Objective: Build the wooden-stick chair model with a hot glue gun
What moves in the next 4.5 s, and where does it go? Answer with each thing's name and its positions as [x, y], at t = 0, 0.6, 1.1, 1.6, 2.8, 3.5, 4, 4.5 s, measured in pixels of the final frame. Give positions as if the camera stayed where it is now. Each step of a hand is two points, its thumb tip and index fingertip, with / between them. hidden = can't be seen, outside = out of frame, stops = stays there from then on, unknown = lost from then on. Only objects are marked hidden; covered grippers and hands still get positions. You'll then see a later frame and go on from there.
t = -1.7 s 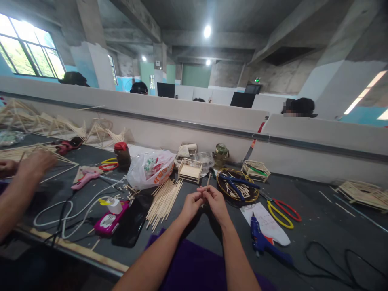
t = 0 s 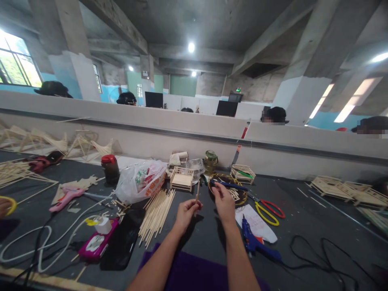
blue-handled cutter: [229, 185] [229, 185] [219, 186] [216, 186] [201, 209] [200, 214] stops
long wooden stick: [198, 194] [198, 193] [200, 193] [191, 201] [186, 193] [177, 191] [165, 187] [164, 184]
short wooden stick: hidden hidden hidden [193, 211] [186, 209] [190, 205] [204, 187] [185, 188]
left hand: [200, 205]/[201, 205] [200, 203]/[201, 204] [201, 204]/[202, 206] [195, 199]/[195, 199] [189, 198]/[189, 195] [188, 195]/[188, 195] [174, 190]/[175, 190] [175, 186]/[172, 182]
right hand: [215, 189]/[215, 184] [225, 193]/[231, 182] [225, 198]/[228, 183] [219, 197]/[221, 185] [198, 216]/[203, 206] [190, 209]/[191, 210] [207, 195]/[209, 197] [195, 190]/[194, 191]

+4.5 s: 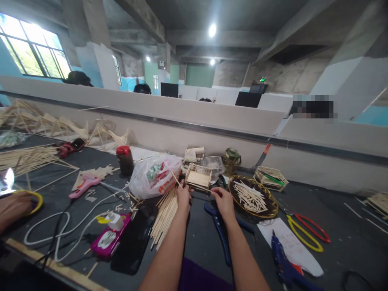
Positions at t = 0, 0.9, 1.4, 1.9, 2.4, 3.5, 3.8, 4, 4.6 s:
left hand: [190, 184]/[186, 179] [189, 184]/[188, 187] stops
right hand: [213, 192]/[211, 193] [213, 191]/[216, 184] stops

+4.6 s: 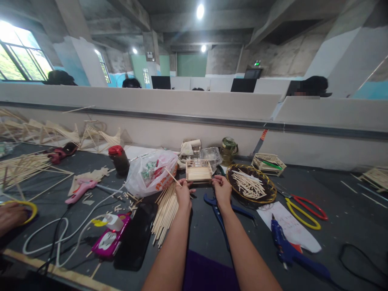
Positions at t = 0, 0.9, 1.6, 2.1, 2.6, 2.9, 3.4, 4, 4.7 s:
blue-handled cutter: [216, 209] [216, 209] [216, 209] [216, 209] [216, 209] [216, 209] [216, 209] [219, 215] [252, 211]
long wooden stick: [174, 178] [173, 180] [195, 177] [202, 183] [204, 182] [187, 188] [186, 184] [198, 184] [209, 189]
short wooden stick: [200, 180] [201, 181] [208, 195] [210, 187] [205, 203] [197, 200] [196, 196] [203, 199] hidden
left hand: [186, 180]/[185, 181] [187, 180]/[185, 183] [208, 183]/[204, 185] [210, 188]/[208, 192] [210, 190]/[210, 189] [191, 183]/[192, 186] [188, 179]/[189, 183] [202, 184]/[202, 183] [216, 195]/[216, 191]
right hand: [214, 181]/[214, 177] [215, 179]/[214, 178] [210, 201]/[208, 208] [209, 197]/[208, 203] [210, 196]/[206, 197] [215, 191]/[214, 182] [207, 189]/[208, 176] [210, 204]/[210, 184] [212, 189]/[209, 186]

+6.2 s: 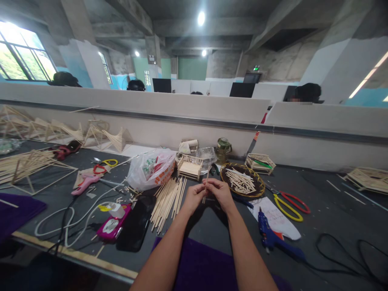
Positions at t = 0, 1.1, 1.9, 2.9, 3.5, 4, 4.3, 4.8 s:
blue-handled cutter: [238, 200] [238, 200] [220, 197] [210, 199] [200, 189] [199, 191] [196, 188] [198, 187]
long wooden stick: [206, 182] [207, 182] [207, 181] [197, 177] [189, 182] [185, 177] [185, 178] [188, 182]
left hand: [212, 191]/[213, 188] [211, 193]/[212, 194] [211, 190]/[212, 192] [199, 183]/[201, 183] [193, 182]/[196, 183] [196, 182]/[196, 182] [193, 181]/[193, 183] [195, 181]/[196, 179]
right hand: [206, 184]/[204, 183] [206, 186]/[204, 185] [225, 191]/[229, 197] [213, 207]/[217, 199] [212, 197]/[209, 181] [210, 194]/[209, 190] [201, 198]/[208, 183] [196, 202]/[210, 183]

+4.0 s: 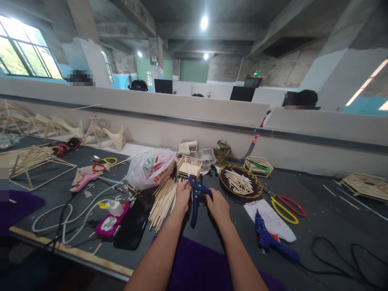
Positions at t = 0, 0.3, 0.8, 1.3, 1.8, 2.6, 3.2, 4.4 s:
blue-handled cutter: [198, 192] [195, 188] [197, 188] [204, 183] [203, 186] [205, 185] [205, 189] [203, 189]
long wooden stick: [184, 177] [184, 178] [187, 182] [196, 182] [198, 186] [206, 176] stops
left hand: [195, 182]/[195, 182] [192, 181]/[191, 183] [194, 181]/[195, 180] [199, 182]/[200, 182] [201, 188]/[202, 190] [193, 189]/[199, 187] [190, 193]/[197, 189] [190, 193]/[195, 190]
right hand: [208, 195]/[207, 191] [200, 199]/[206, 184] [194, 203]/[208, 184] [207, 197]/[209, 184] [208, 198]/[211, 185] [208, 199]/[209, 187] [205, 198]/[207, 197] [204, 197]/[206, 197]

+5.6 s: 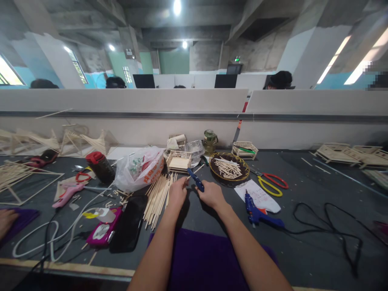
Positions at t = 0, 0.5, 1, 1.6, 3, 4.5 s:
blue-handled cutter: [196, 180] [196, 180] [200, 178] [201, 174] [187, 179] [200, 179]
long wooden stick: [199, 168] [197, 170] [202, 169] [207, 165] [190, 170] [200, 168]
short wooden stick: hidden hidden [185, 179] [177, 197] hidden hidden
left hand: [184, 186]/[190, 182] [189, 182]/[191, 183] [186, 182]/[189, 181] [204, 183]/[201, 177] [184, 173]/[190, 174] [188, 181]/[193, 176]
right hand: [198, 187]/[202, 188] [197, 188]/[202, 189] [202, 186]/[204, 184] [201, 184]/[206, 176] [207, 187]/[203, 184] [206, 189]/[206, 187]

